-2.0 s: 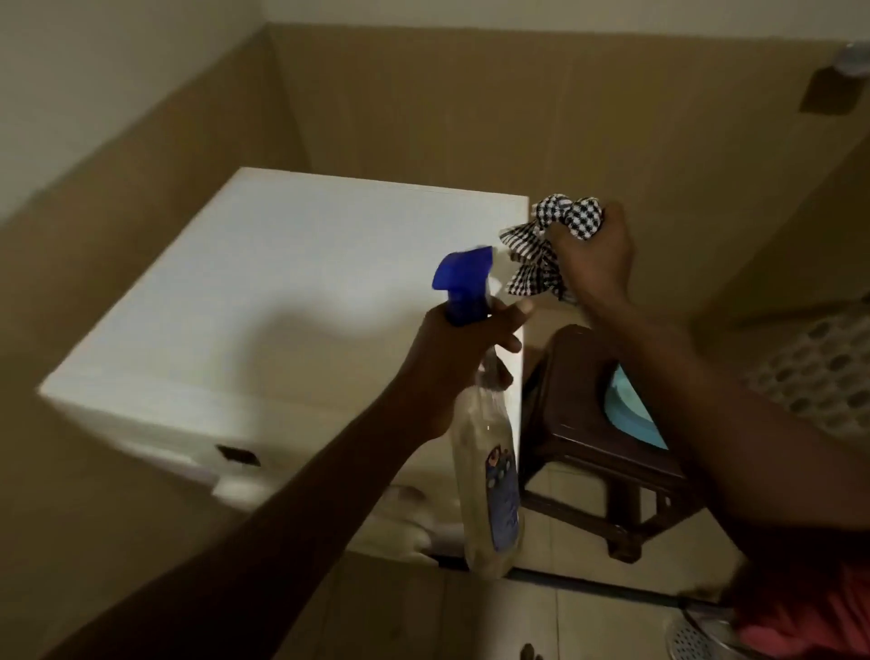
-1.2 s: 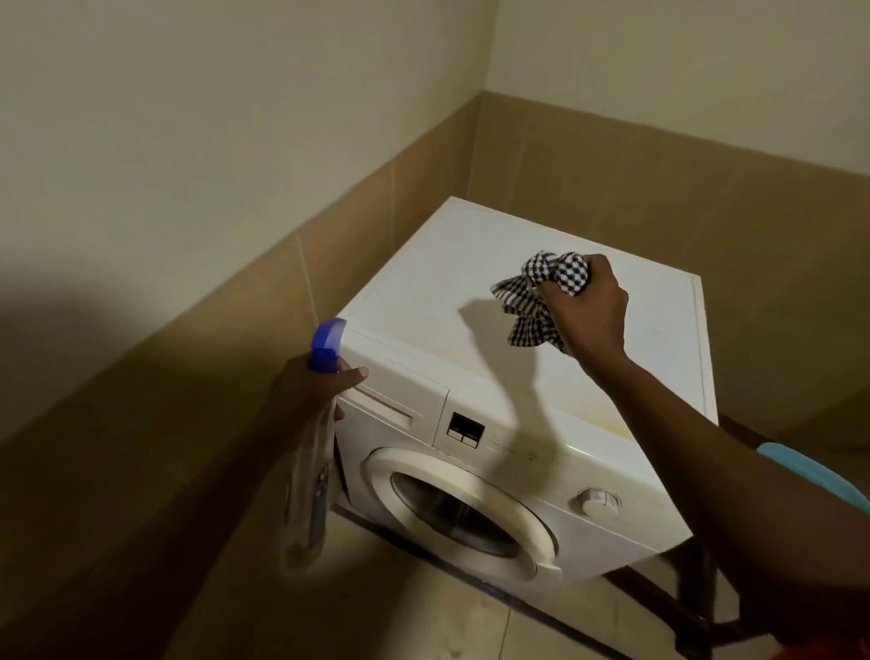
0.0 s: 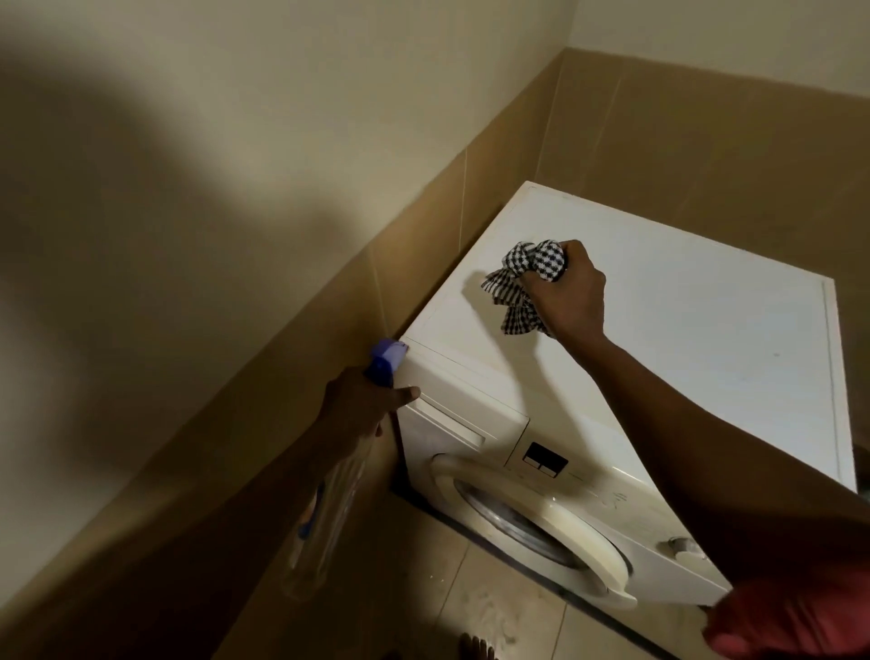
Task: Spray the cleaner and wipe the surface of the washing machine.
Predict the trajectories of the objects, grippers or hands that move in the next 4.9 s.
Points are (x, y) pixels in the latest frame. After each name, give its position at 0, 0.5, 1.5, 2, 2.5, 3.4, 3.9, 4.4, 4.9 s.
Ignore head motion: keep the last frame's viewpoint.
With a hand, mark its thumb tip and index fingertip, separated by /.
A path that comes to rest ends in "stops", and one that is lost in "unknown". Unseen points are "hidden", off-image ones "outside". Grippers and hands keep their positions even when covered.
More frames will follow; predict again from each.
clear spray bottle with blue nozzle: (347, 472) (336, 446) (471, 497) (617, 555) (600, 514) (542, 487) (524, 491) (520, 500) (580, 537)
black and white checkered cloth: (522, 282) (507, 291) (651, 280) (821, 334) (860, 517) (812, 511) (766, 507) (820, 511) (796, 503)
left hand: (417, 387)/(389, 396) (409, 376)/(384, 379) (582, 469)/(544, 457) (769, 564)/(715, 537) (701, 488)/(676, 478) (638, 450)/(593, 440) (603, 449)/(582, 445) (613, 457)/(589, 453) (699, 523)/(658, 509)
right hand: (524, 268)/(546, 256) (511, 279)/(529, 265) (657, 274)/(678, 257) (835, 330)/(862, 318) (847, 525)/(867, 504) (807, 532)/(827, 517) (760, 526)/(776, 507) (815, 504)/(831, 505) (784, 512)/(811, 503)

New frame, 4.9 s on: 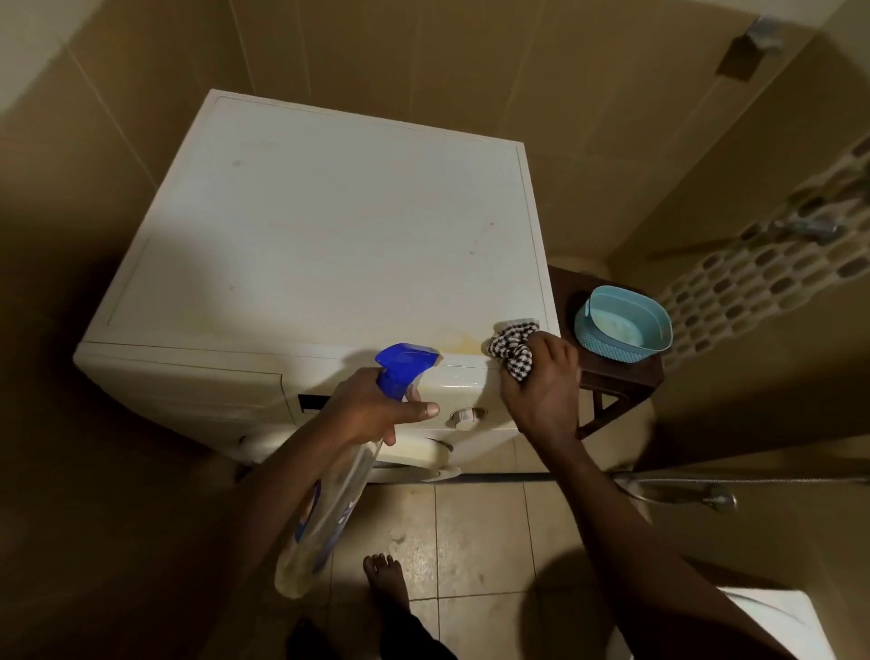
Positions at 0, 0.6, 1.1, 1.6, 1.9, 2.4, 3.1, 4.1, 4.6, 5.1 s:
clear spray bottle with blue nozzle: (349, 471) (302, 482) (301, 485) (314, 486) (310, 490) (290, 508) (238, 503) (164, 539) (157, 556) (130, 553)
black and white checkered cloth: (514, 348) (459, 372) (570, 378) (529, 374) (469, 372) (385, 371) (439, 377) (335, 375) (288, 352) (352, 345)
left hand: (440, 406)/(414, 407) (377, 404)/(359, 407) (378, 408)/(360, 410) (388, 410)/(369, 409) (385, 415)/(364, 415) (356, 438)/(343, 428) (298, 421)/(286, 410) (222, 444)/(214, 435) (221, 459)/(212, 448) (191, 451)/(181, 445)
right hand: (506, 360)/(524, 343) (462, 388)/(463, 373) (562, 378)/(574, 371) (519, 392)/(525, 370) (466, 398)/(464, 369) (387, 396)/(378, 373) (442, 400)/(435, 374) (345, 404)/(337, 376) (295, 373)/(287, 354) (345, 356)/(343, 346)

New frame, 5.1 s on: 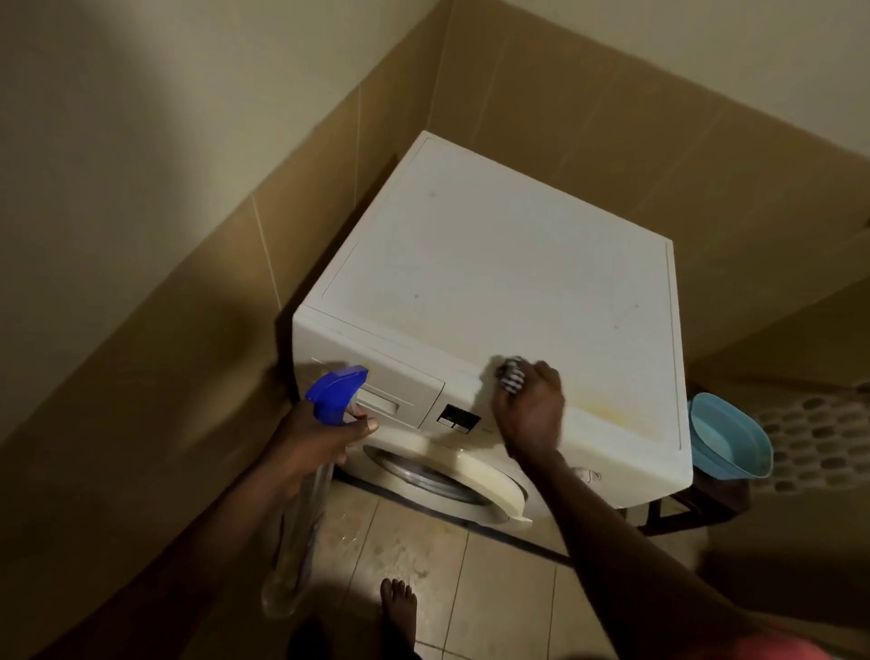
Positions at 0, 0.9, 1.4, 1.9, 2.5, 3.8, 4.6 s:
clear spray bottle with blue nozzle: (310, 493) (285, 496) (279, 481) (267, 471) (272, 459) (252, 512) (292, 518)
black and white checkered cloth: (511, 377) (407, 344) (349, 335) (358, 322) (341, 315) (366, 406) (339, 396)
left hand: (375, 424)/(363, 416) (343, 420)/(328, 413) (333, 407)/(321, 400) (322, 395)/(310, 392) (325, 377)/(305, 379) (294, 435)/(284, 432) (323, 444)/(302, 433)
right hand: (504, 385)/(500, 375) (414, 365)/(402, 345) (353, 354)/(345, 336) (361, 338)/(353, 320) (342, 330)/(335, 310) (361, 432)/(365, 420) (351, 401)/(336, 385)

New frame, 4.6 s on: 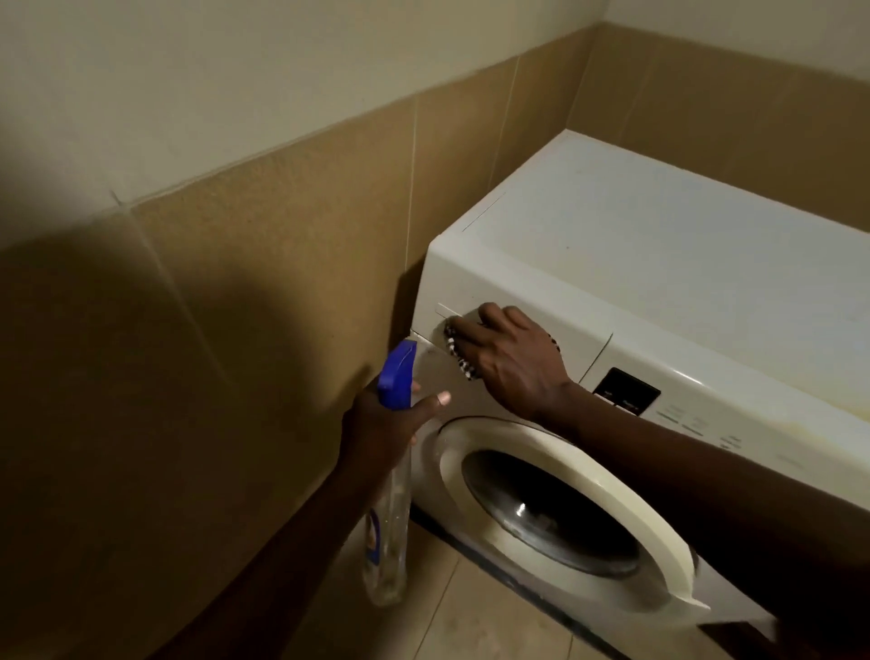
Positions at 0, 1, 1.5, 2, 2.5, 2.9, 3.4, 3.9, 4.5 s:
clear spray bottle with blue nozzle: (391, 483) (374, 446) (376, 449) (392, 457) (446, 454) (467, 460) (432, 469) (430, 466) (501, 485)
black and white checkered cloth: (465, 348) (413, 322) (448, 309) (461, 352) (592, 334) (591, 333) (526, 407) (522, 428) (716, 464)
left hand: (442, 394)/(416, 385) (413, 386)/(402, 376) (423, 387)/(412, 373) (442, 396)/(430, 380) (518, 417)/(497, 393) (545, 429)/(527, 401) (495, 427)/(489, 402) (489, 420)/(483, 400) (588, 458)/(567, 431)
right hand: (479, 355)/(463, 336) (424, 340)/(411, 306) (473, 326)/(470, 308) (477, 370)/(471, 348) (619, 351)/(612, 326) (613, 355)/(605, 326) (541, 419)/(533, 401) (529, 453)/(518, 430) (708, 473)/(730, 471)

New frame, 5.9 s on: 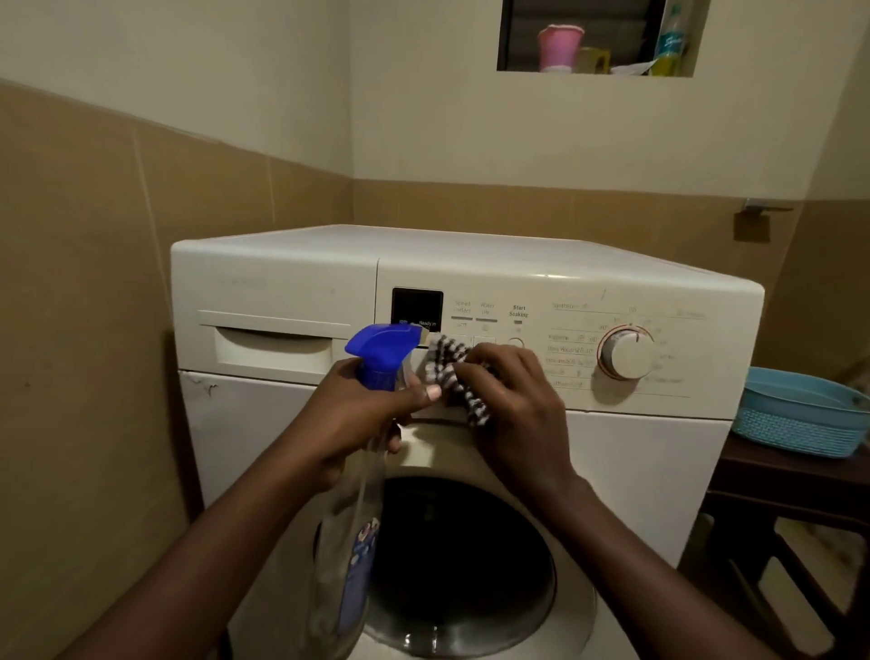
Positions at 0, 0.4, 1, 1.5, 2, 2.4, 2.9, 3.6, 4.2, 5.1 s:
clear spray bottle with blue nozzle: (357, 497) (327, 513) (293, 525) (290, 520) (286, 515) (336, 511) (474, 470) (570, 470) (552, 503) (490, 503)
black and white checkered cloth: (455, 377) (434, 315) (399, 300) (415, 323) (375, 305) (544, 373) (629, 411) (791, 357) (707, 369) (629, 304)
left hand: (439, 391)/(418, 377) (405, 397)/(383, 390) (368, 405)/(352, 395) (363, 405)/(346, 394) (359, 388)/(345, 381) (417, 396)/(399, 388) (572, 361)/(551, 357) (688, 366)/(645, 354) (648, 401)/(617, 391) (572, 407)/(545, 398)
right hand: (474, 389)/(461, 369) (445, 333)/(448, 307) (412, 315)/(411, 296) (419, 337)/(419, 321) (380, 327)/(378, 305) (557, 398)/(555, 368) (631, 429)/(634, 396) (795, 358)/(824, 325) (701, 379)/(723, 350) (617, 330)/(630, 290)

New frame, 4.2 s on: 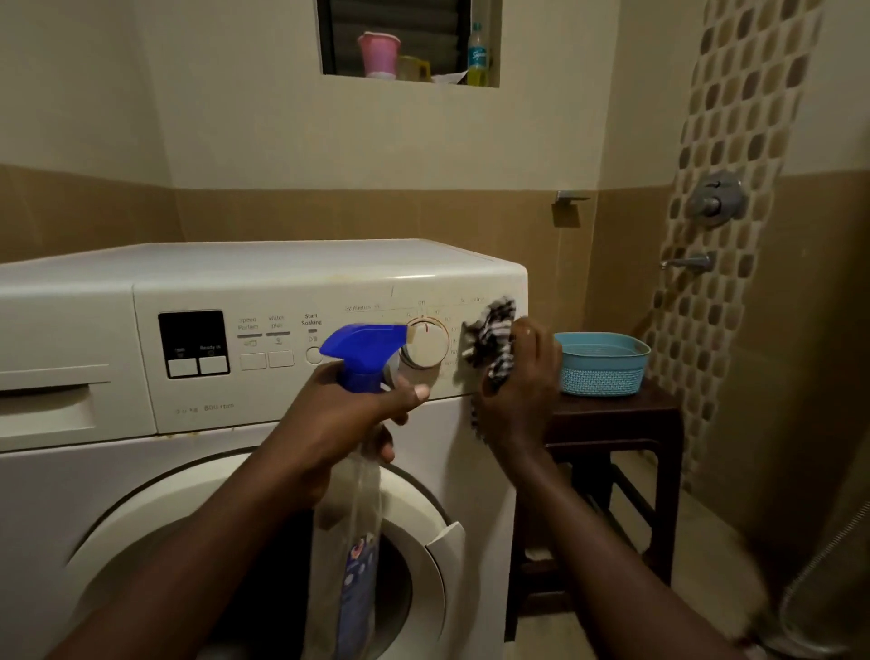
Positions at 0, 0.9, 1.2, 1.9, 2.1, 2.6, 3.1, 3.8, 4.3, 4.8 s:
clear spray bottle with blue nozzle: (349, 506) (288, 524) (319, 518) (271, 522) (228, 528) (217, 517) (165, 549) (185, 577) (225, 569) (145, 605)
black and white checkered cloth: (492, 346) (414, 298) (388, 328) (353, 347) (410, 272) (366, 300) (339, 301) (456, 424) (313, 342) (182, 368)
left hand: (426, 386)/(408, 381) (362, 406)/(344, 402) (383, 406)/(367, 406) (329, 409)/(317, 410) (289, 413)/(282, 411) (273, 396)/(271, 396) (232, 416)/(229, 414) (247, 444)/(246, 443) (284, 444)/(273, 439) (213, 471)/(215, 460)
right hand: (488, 355)/(502, 326) (408, 323)/(412, 284) (414, 332)/(388, 316) (363, 360)/(351, 349) (403, 269)/(402, 251) (373, 315)/(362, 276) (334, 292)/(341, 270) (461, 417)/(476, 392) (335, 347)/(319, 334) (223, 379)/(196, 362)

